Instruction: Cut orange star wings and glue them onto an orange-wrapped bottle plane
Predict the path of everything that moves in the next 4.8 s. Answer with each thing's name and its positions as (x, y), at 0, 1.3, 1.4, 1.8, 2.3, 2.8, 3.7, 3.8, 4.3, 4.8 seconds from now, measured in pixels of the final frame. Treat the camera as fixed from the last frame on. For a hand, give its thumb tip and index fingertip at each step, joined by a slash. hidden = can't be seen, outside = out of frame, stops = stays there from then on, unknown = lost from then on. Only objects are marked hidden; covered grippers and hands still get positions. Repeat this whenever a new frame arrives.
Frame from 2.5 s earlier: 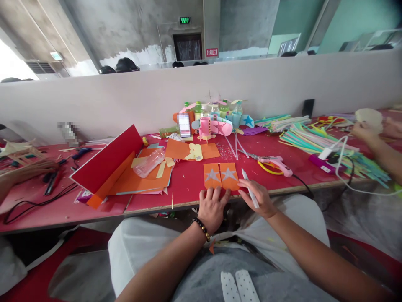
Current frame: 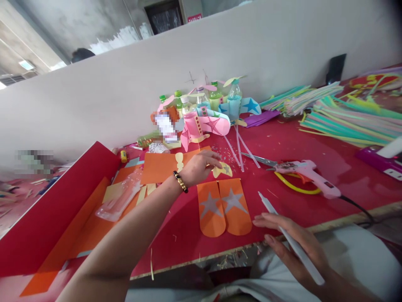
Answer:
white marker pen: (291, 238) (292, 238) (292, 239) (270, 237) (305, 200) (300, 210) (308, 210) (307, 211) (304, 211) (306, 208)
pale yellow paper strip: hidden (187, 171) (189, 172) (226, 215) (251, 219) (255, 217) (263, 217) stops
left hand: (211, 165)/(221, 169) (179, 179)/(178, 174) (182, 183)/(180, 176) (215, 228)/(215, 217) (243, 228)/(247, 223) (269, 244)/(266, 223) (281, 247)/(277, 222) stops
right hand: (271, 237)/(263, 219) (274, 237)/(267, 218) (274, 239)/(266, 219) (259, 238)/(249, 224) (294, 197)/(278, 186) (280, 210)/(280, 209) (285, 209)/(287, 213) (285, 209)/(286, 213) (284, 209)/(287, 214) (283, 207)/(286, 211)

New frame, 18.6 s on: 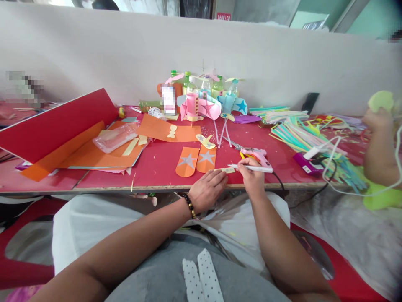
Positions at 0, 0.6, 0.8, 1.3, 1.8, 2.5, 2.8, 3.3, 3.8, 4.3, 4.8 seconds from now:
white marker pen: (251, 168) (245, 169) stops
right hand: (239, 165)/(239, 166) (233, 168)/(233, 171) stops

